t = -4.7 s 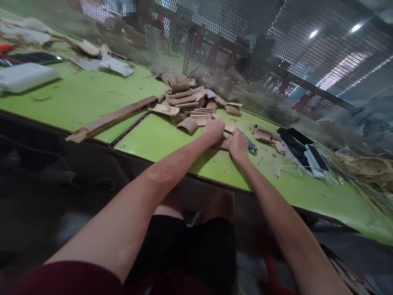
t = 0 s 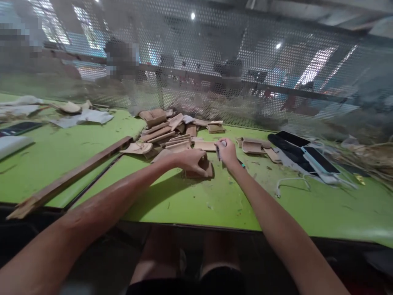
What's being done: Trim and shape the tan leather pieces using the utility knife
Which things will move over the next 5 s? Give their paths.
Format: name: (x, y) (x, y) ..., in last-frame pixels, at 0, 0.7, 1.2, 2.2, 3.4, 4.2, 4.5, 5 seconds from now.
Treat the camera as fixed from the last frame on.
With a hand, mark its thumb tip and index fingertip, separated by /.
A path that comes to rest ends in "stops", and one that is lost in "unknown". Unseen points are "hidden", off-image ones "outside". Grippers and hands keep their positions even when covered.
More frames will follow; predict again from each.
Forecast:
curved tan piece: (202, 170) (198, 150) (199, 149) (202, 147) stops
grey sandpaper strip: (219, 149) (218, 144) (208, 144) (209, 143) (210, 142) hidden hidden hidden
left hand: (208, 175)/(204, 162) (206, 146)/(201, 150) (206, 148)/(202, 148) (207, 147)/(203, 145) (208, 152)/(205, 153) (211, 149)/(209, 151) (211, 152)/(206, 155) (209, 151)/(206, 153)
right hand: (216, 141)/(218, 142) (222, 137)/(217, 138) (206, 144)/(198, 135) (205, 138)/(201, 140) (208, 137)/(208, 145) (210, 137)/(211, 146) stops

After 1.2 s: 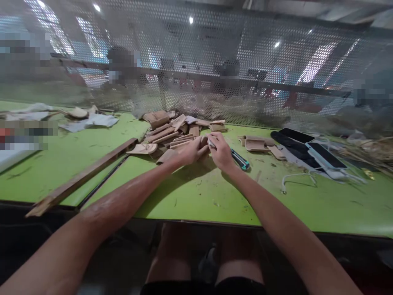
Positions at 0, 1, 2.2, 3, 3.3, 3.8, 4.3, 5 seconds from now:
left hand: (209, 147)/(206, 147) (210, 146)/(207, 145) (211, 151)/(208, 152) (215, 148)/(213, 150) (215, 150)/(209, 154) (212, 150)/(209, 152) (212, 151)/(211, 149) (201, 158)/(204, 147)
right hand: (209, 143)/(201, 134) (208, 137)/(204, 139) (211, 136)/(211, 144) (212, 137)/(214, 145) (213, 137)/(211, 144) (214, 136)/(211, 144) (215, 137)/(214, 145) (217, 137)/(220, 144)

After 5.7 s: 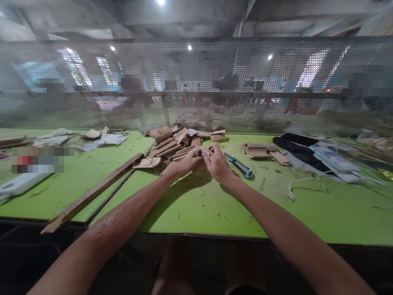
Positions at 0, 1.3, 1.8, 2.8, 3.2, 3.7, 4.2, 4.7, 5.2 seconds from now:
grey sandpaper strip: (206, 153) (213, 150) (210, 153) (208, 155) (209, 155) (213, 153) (211, 152) (216, 150) (215, 152)
right hand: (203, 152)/(200, 148) (209, 149)/(207, 153) (206, 150)/(203, 149) (205, 152)/(201, 148) (206, 153)/(203, 150) (209, 151)/(207, 150) (206, 153)/(202, 147) (212, 149)/(209, 147) (210, 151)/(207, 152)

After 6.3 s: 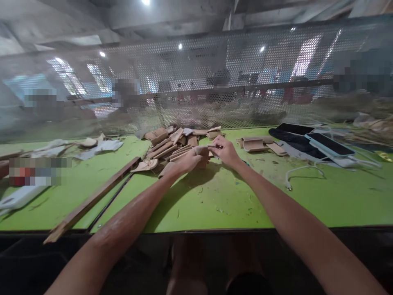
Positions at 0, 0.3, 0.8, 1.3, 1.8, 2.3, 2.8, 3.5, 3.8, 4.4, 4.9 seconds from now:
grey sandpaper strip: (212, 147) (210, 147) (211, 146) (209, 147) (207, 149) (216, 147) (215, 152) (211, 155) (214, 155) (216, 159) (214, 160)
left hand: (208, 161)/(213, 155) (207, 162)/(211, 156) (208, 161)/(212, 156) (207, 161)/(210, 158) (206, 160)/(208, 158) (206, 159)/(210, 154) (205, 158)/(209, 153) (205, 159)/(212, 153) (204, 158)/(207, 153) (205, 159)/(207, 147) (210, 158)/(210, 148)
right hand: (206, 147)/(211, 151) (207, 148)/(209, 152) (207, 148)/(209, 151) (206, 149)/(206, 151) (205, 148)/(204, 151) (211, 146)/(213, 149) (215, 144)/(216, 146) (208, 146)/(210, 147) (213, 149)/(211, 145) (212, 149)/(211, 146) (212, 145)/(210, 150)

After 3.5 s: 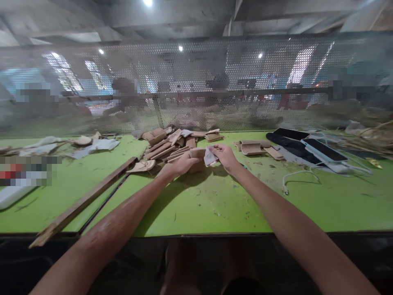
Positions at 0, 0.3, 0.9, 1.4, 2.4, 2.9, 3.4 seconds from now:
left hand: (204, 161)/(210, 155) (203, 160)/(206, 155) (204, 161)/(206, 149) (208, 160)/(209, 150) (198, 156)/(196, 143) (197, 150)/(196, 148) (207, 162)/(204, 149)
right hand: (207, 148)/(209, 149) (211, 152)/(210, 147) (211, 151)/(210, 148) (211, 147)/(209, 152) (212, 155)/(213, 151) (221, 149)/(220, 148) (218, 149)/(217, 147)

